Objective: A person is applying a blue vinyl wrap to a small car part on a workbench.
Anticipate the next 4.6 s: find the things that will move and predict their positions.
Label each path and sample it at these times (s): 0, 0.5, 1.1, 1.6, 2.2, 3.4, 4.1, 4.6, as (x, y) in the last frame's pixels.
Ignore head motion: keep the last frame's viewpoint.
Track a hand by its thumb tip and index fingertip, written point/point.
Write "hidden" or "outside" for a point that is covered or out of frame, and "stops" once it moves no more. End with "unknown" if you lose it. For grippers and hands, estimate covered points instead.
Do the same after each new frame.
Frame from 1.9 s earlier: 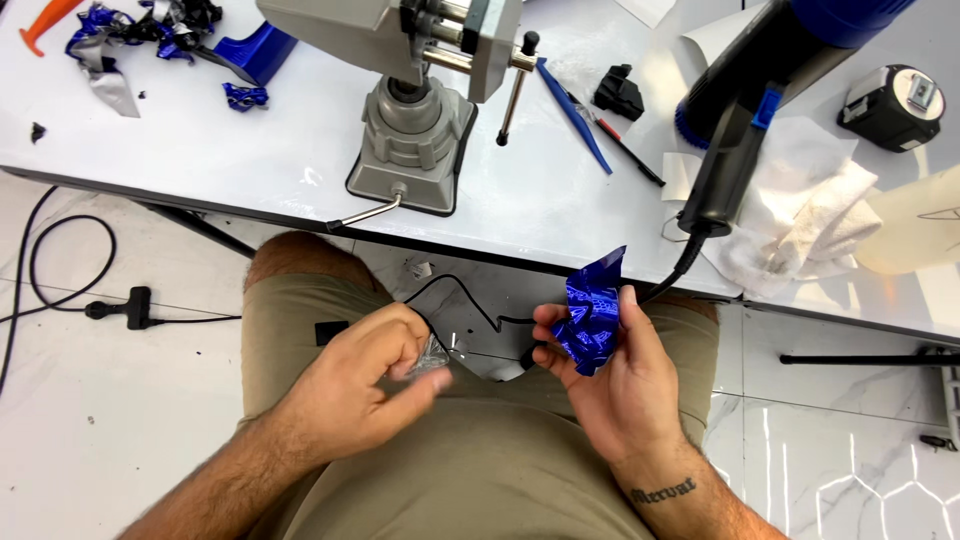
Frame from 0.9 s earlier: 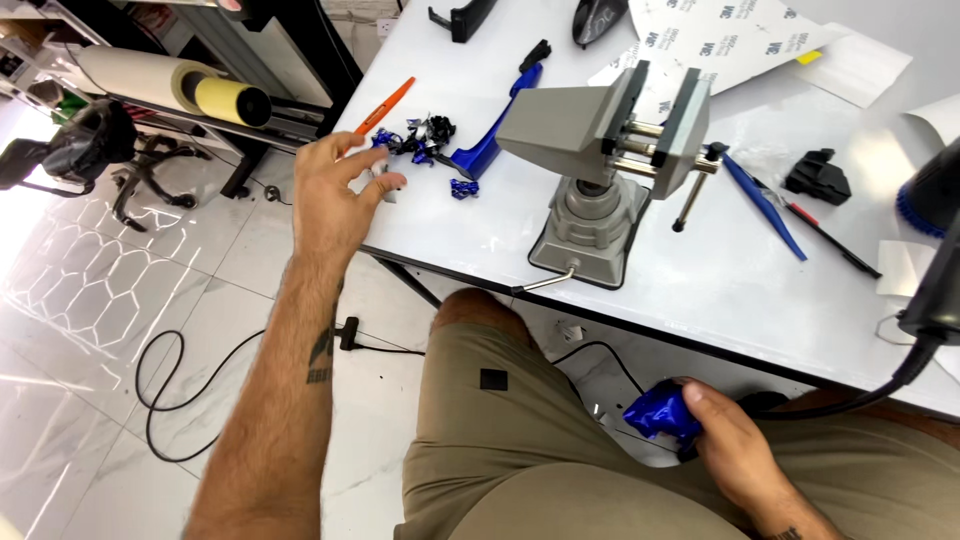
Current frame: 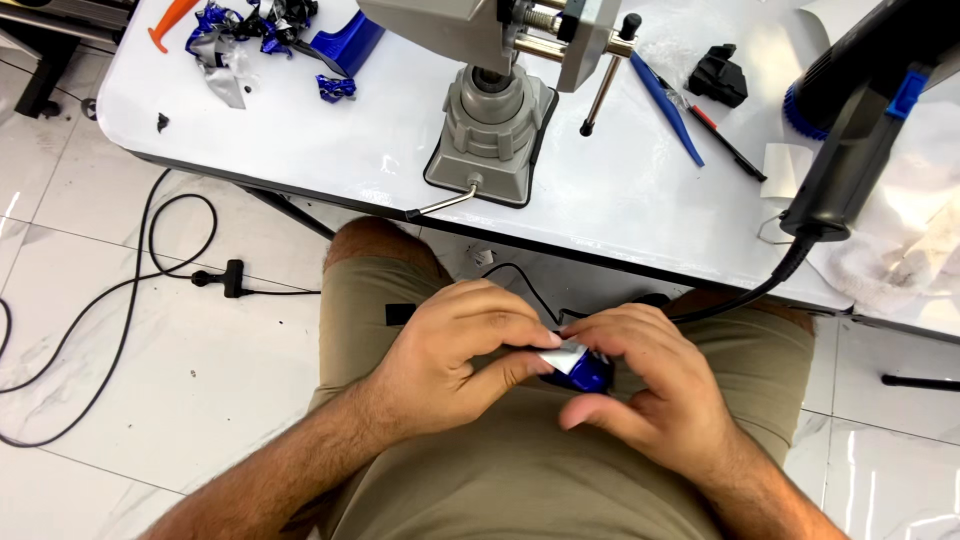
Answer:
small car part with blue vinyl wrap: (578, 366) (560, 396) (568, 370) (573, 353) (586, 354) (571, 370) (621, 345) (833, 311)
left hand: (553, 361)/(557, 342) (573, 363)/(569, 373) (534, 418)/(547, 379) (540, 397)/(520, 374) (538, 374)/(523, 353) (542, 396)/(547, 348) (603, 314)/(598, 311) (717, 290)/(722, 296)
right hand: (563, 427)/(575, 345) (587, 449)/(562, 401) (601, 427)/(580, 380) (589, 420)/(571, 351) (585, 420)/(585, 388) (565, 428)/(578, 404) (627, 382)/(634, 335) (840, 355)/(835, 283)

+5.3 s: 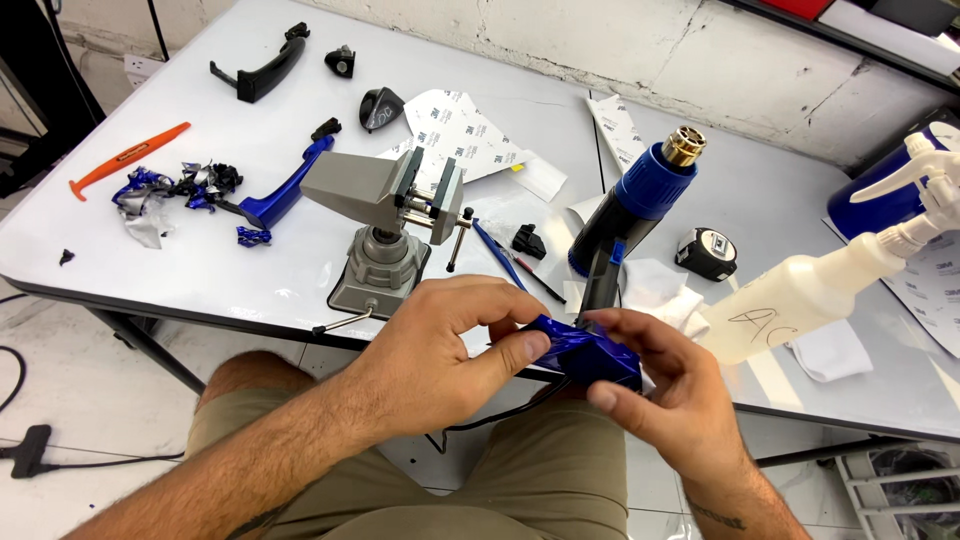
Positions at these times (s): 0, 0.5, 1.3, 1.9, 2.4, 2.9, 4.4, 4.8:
small car part with blue vinyl wrap: (588, 355) (604, 370) (793, 99) (755, 76) (763, 78) (762, 82) (574, 357) (557, 364)
left hand: (544, 339)/(549, 333) (559, 359)/(554, 360) (655, 92)/(734, 120) (651, 81)/(715, 94) (657, 82)/(720, 94) (671, 90)/(727, 100) (628, 289)/(600, 317) (608, 314)/(581, 327)
right hand: (589, 391)/(591, 322) (581, 384)/(599, 343) (803, 113)/(811, 114) (774, 91)/(775, 93) (779, 88)/(781, 93) (767, 98)/(781, 102) (580, 406)/(565, 359) (557, 415)/(549, 385)

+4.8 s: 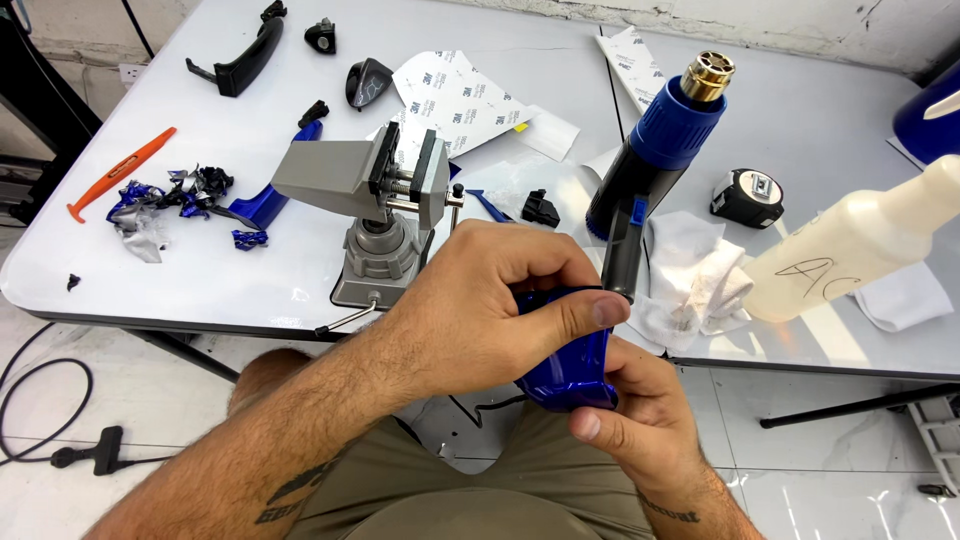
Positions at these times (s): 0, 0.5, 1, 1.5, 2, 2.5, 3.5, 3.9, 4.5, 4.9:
small car part with blue vinyl wrap: (570, 363) (572, 376) (566, 386) (562, 395) (560, 401) (555, 402) (572, 381) (561, 393) (539, 383) (541, 390)
left hand: (622, 306)/(592, 322) (631, 322)/(595, 335) (626, 334)/(597, 339) (623, 345)/(596, 352) (622, 356)/(601, 362) (614, 359)/(593, 360) (519, 419)/(531, 370) (525, 437)/(528, 377) (546, 427)/(526, 375) (470, 413)/(503, 368)
right hand: (576, 417)/(567, 380) (582, 435)/(565, 395) (578, 445)/(563, 401) (573, 450)/(560, 416) (570, 457)/(571, 430) (559, 452)/(564, 429) (587, 443)/(561, 374) (560, 451)/(555, 416) (536, 430)/(539, 420) (553, 442)/(549, 418)

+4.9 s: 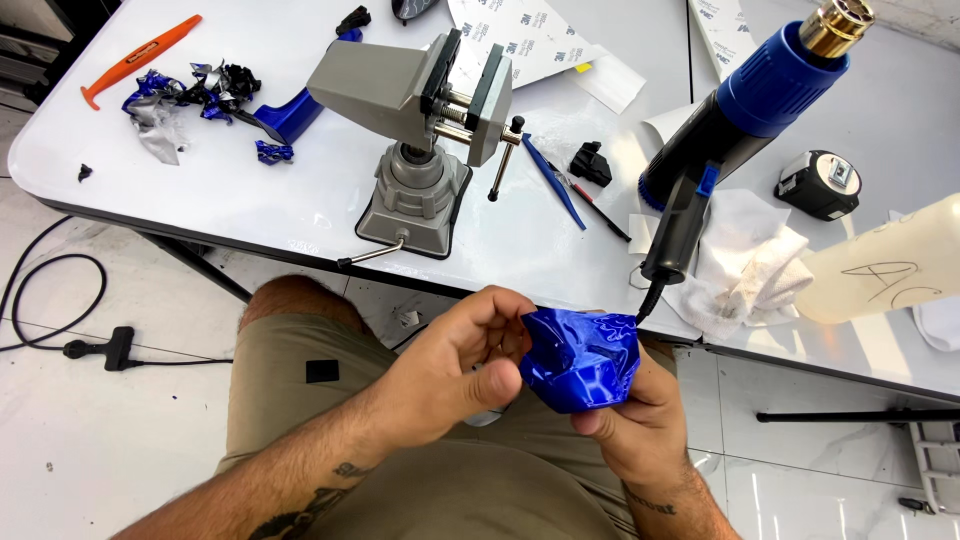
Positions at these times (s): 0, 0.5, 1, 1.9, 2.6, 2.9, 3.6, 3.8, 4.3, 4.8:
small car part with blue vinyl wrap: (581, 360) (544, 351) (551, 344) (565, 354) (522, 427) (527, 446) (498, 422) (495, 433) stops
left hand: (510, 375)/(541, 331) (498, 314)/(492, 317) (507, 380)/(519, 329) (495, 356)/(517, 302) (506, 431)/(559, 411) (483, 424)/(493, 427) (489, 473)/(485, 416) (487, 489)/(483, 426) (494, 471)/(490, 420) (479, 455)/(485, 436)
right hand: (583, 415)/(579, 388) (557, 403)/(544, 372) (573, 393)/(553, 367) (579, 410)/(569, 385) (517, 465)/(525, 428) (505, 486)/(501, 447) (506, 465)/(507, 396) (529, 457)/(503, 429) (515, 441)/(506, 444) (526, 443)/(523, 450)

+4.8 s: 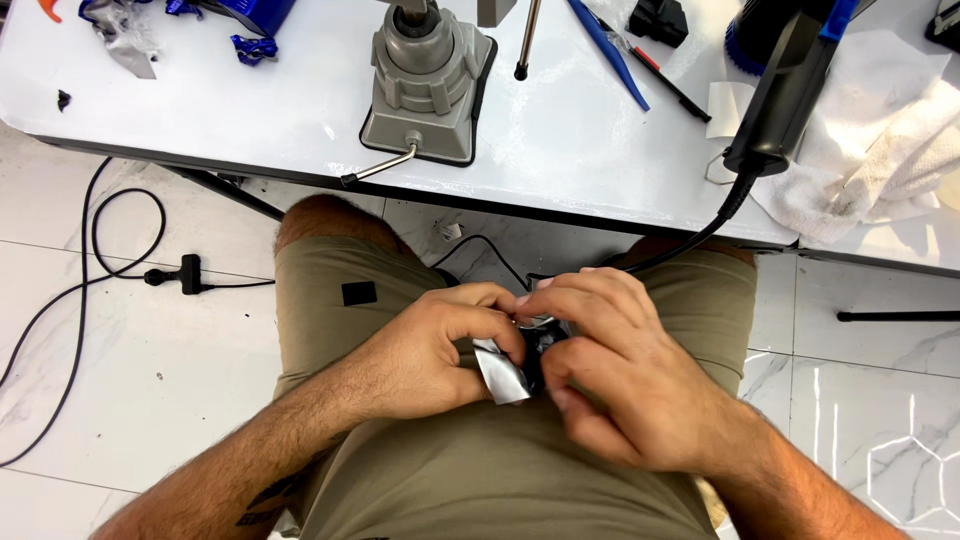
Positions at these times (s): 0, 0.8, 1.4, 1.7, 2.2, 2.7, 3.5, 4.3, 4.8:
small car part with blue vinyl wrap: (525, 360) (526, 358) (533, 334) (540, 348) (540, 333) (546, 333) (530, 323) (542, 283) (527, 293)
left hand: (514, 385)/(520, 367) (488, 370)/(518, 368) (503, 352)/(523, 349) (485, 371)/(533, 362) (487, 355)/(533, 345) (496, 357)/(533, 348) (559, 377)/(542, 342) (525, 311)/(545, 293) (508, 288)/(505, 297)
right hand: (565, 379)/(561, 387) (586, 352)/(569, 360) (573, 342)/(570, 337) (586, 354)/(585, 356) (579, 344)/(561, 352) (616, 370)/(605, 308) (561, 321)/(562, 334) (543, 325)/(559, 243) (538, 323)/(568, 242)

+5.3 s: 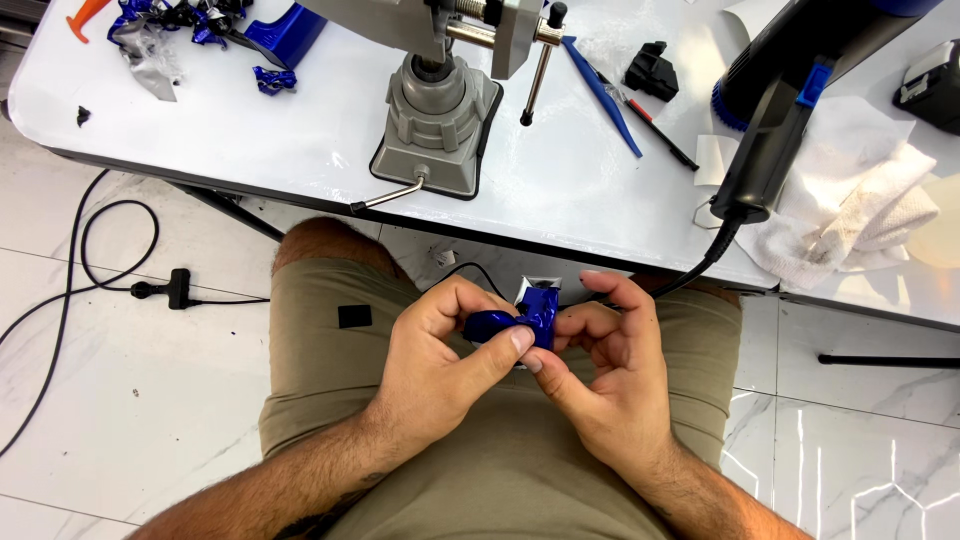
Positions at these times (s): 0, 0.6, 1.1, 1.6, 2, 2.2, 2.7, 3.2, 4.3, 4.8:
small car part with blue vinyl wrap: (525, 318) (534, 318) (526, 326) (512, 313) (552, 352) (565, 364) outside hidden outside (744, 409)
left hand: (524, 332)/(507, 330) (510, 331)/(483, 235) (509, 326)/(498, 328) (482, 300)/(476, 304) (518, 350)/(500, 346) (528, 373)/(511, 361) outside unknown
right hand: (529, 359)/(585, 283) (536, 356)/(603, 283) (520, 367)/(581, 294) (588, 325)/(584, 310) (564, 400)/(534, 320) (554, 429)/(556, 335) outside outside outside (672, 454)/(679, 397)

